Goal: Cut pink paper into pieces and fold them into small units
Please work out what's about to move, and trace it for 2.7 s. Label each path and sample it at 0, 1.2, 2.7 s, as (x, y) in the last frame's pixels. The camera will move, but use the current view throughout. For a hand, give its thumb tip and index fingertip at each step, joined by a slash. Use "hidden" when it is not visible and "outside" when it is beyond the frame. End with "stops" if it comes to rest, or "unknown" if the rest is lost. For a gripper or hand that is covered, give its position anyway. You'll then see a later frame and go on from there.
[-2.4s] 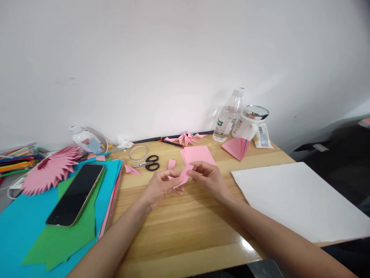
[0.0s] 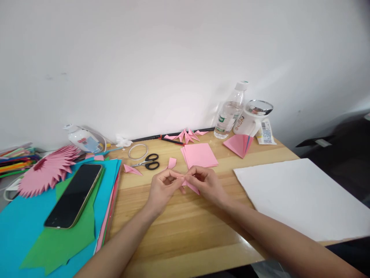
right hand: (184, 177)/(189, 183) (186, 178)/(185, 183) (183, 180)/(182, 177)

